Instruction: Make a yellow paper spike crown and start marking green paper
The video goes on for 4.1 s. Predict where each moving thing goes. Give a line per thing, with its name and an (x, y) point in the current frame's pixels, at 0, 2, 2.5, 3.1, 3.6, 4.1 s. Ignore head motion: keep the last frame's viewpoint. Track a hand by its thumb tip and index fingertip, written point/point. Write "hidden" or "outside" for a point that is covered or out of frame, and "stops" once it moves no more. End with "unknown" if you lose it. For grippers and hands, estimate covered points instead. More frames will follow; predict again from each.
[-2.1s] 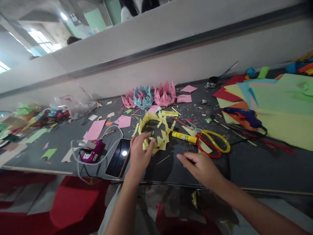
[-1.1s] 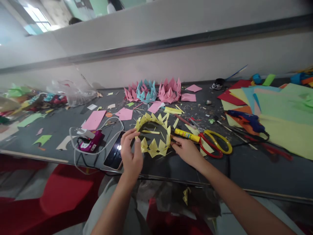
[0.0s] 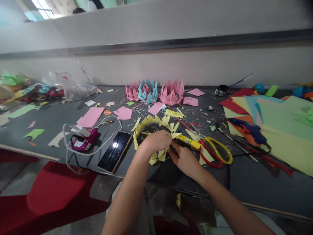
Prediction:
yellow paper spike crown: (155, 137) (180, 144) (144, 68) (143, 79) stops
dark blue hot glue gun: (249, 131) (249, 131) (249, 131) (249, 131) (249, 131) (246, 125)
left hand: (170, 140)/(168, 145) (155, 111)/(158, 121) (129, 70)/(133, 67) (140, 100)/(141, 98) (196, 196)/(211, 202) (196, 202)/(207, 206)
right hand: (170, 150)/(166, 142) (209, 127)/(197, 133) (202, 127)/(193, 127) (189, 133)/(186, 139) (246, 134)/(247, 152) (254, 134)/(257, 138)

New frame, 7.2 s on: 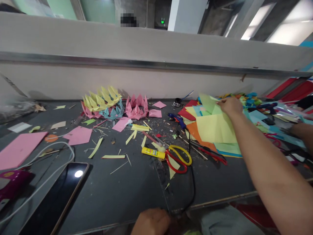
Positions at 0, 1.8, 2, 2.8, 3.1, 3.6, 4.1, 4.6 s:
light green paper sheet: (211, 104) (139, 175) (139, 176) (137, 182) (132, 201) (122, 217) (114, 232) (117, 229)
light green paper sheet: hidden (236, 137) (242, 137) (177, 108) (135, 204) (124, 218) (114, 232) (117, 229)
yellow glue tube: (154, 153) (154, 153) (154, 153) (154, 153) (154, 153) (154, 153) (151, 159) (147, 134)
red and yellow scissors: (176, 157) (176, 157) (176, 157) (176, 157) (176, 157) (176, 157) (178, 163) (174, 172)
pale yellow paper sheet: (215, 129) (193, 123) stops
left hand: (173, 226)/(173, 229) (127, 191)/(128, 184) (126, 190)/(127, 183) (110, 191)/(110, 181) (81, 201)/(104, 185) unknown
right hand: (217, 100)/(221, 101) (231, 136)/(230, 137) (237, 127)/(239, 128) (204, 158)/(195, 152) outside/(156, 228) (167, 217)/(164, 199) (162, 174)/(158, 166) (152, 141)/(152, 138)

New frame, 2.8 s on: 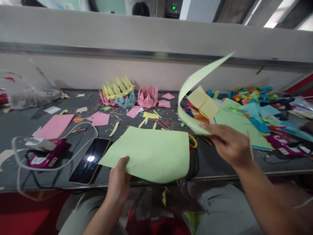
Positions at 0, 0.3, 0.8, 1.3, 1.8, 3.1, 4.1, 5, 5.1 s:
light green paper sheet: (149, 154) (147, 163) (139, 174) (132, 185) (135, 182) (134, 142) (157, 133) (151, 135) (151, 136)
light green paper sheet: (188, 91) (149, 165) (141, 175) (132, 185) (135, 182) (134, 142) (157, 133) (151, 135) (151, 136)
yellow glue tube: (163, 137) (163, 137) (163, 137) (161, 139) (158, 120) (166, 115) stops
red and yellow scissors: (193, 140) (193, 140) (193, 140) (184, 141) (180, 149) stops
left hand: (128, 157)/(128, 152) (109, 160)/(124, 153) unknown
right hand: (208, 133)/(201, 127) (177, 183)/(166, 180) (174, 178)/(171, 167) (170, 151)/(167, 145) (161, 125)/(161, 123) (171, 164)/(169, 156) (176, 141)/(178, 136) (175, 138)/(175, 134) (175, 138)/(175, 135)

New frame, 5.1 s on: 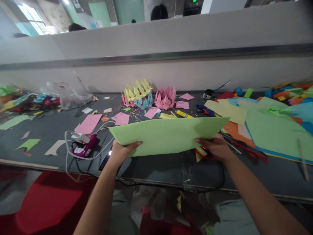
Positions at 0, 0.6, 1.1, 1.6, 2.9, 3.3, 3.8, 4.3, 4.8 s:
light green paper sheet: (169, 136) (172, 145) (179, 152) (182, 157) (170, 154) (168, 155) (168, 155) (170, 160) (158, 147)
light green paper sheet: (169, 136) (172, 145) (179, 152) (182, 157) (170, 154) (168, 155) (168, 155) (170, 160) hidden
left hand: (140, 143)/(135, 136) (143, 145)/(141, 139) (144, 141)/(145, 143) (144, 140)/(145, 142) (138, 136)/(137, 138) (136, 135)/(135, 137) (135, 135)/(134, 138) (136, 153)/(135, 158) (134, 163)/(136, 152)
right hand: (195, 140)/(194, 137) (196, 141)/(194, 138) (201, 147)/(200, 145) (204, 151)/(204, 151) (198, 150)/(195, 151) (196, 150)/(193, 151) (195, 151)/(192, 151) (189, 139)/(189, 139) (157, 119)/(156, 118)

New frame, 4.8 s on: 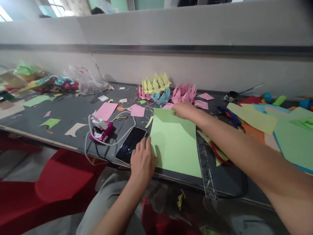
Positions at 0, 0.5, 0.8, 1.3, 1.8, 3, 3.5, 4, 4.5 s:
light green paper sheet: (175, 142) (174, 151) (174, 147) (173, 149) stops
left hand: (150, 154)/(152, 144) (165, 158)/(162, 154) (164, 161)/(161, 160) (150, 164)/(151, 155) (152, 165)/(153, 165) (151, 163)/(153, 164) (173, 154)/(169, 154) (180, 152)/(176, 138) (179, 151)/(176, 138)
right hand: (176, 113)/(174, 113) (174, 140)/(171, 141) (177, 158)/(169, 153) (177, 168)/(166, 159) (175, 167)/(166, 158) (196, 172)/(188, 170) (198, 168)/(190, 171) (182, 147)/(178, 138) (180, 143)/(176, 133)

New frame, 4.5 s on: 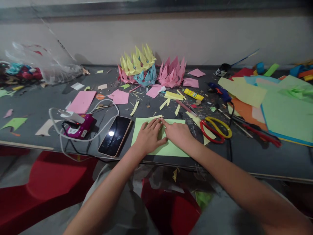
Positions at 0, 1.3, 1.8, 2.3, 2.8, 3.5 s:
light green paper sheet: (160, 137) (161, 137) (160, 139) (161, 136) (166, 132) (163, 134)
thin yellow paper strip: (156, 117) (156, 117) (151, 118) (179, 143) (175, 178) hidden
left hand: (166, 138)/(163, 124) (161, 139)/(138, 119) (159, 138)/(148, 122) (158, 136)/(148, 122) (157, 124)/(152, 116) (158, 127)/(154, 118)
right hand: (167, 129)/(162, 119) (186, 129)/(185, 120) (154, 116)/(154, 117) (177, 143)/(174, 143) (188, 180)/(180, 178) (189, 178)/(183, 178)

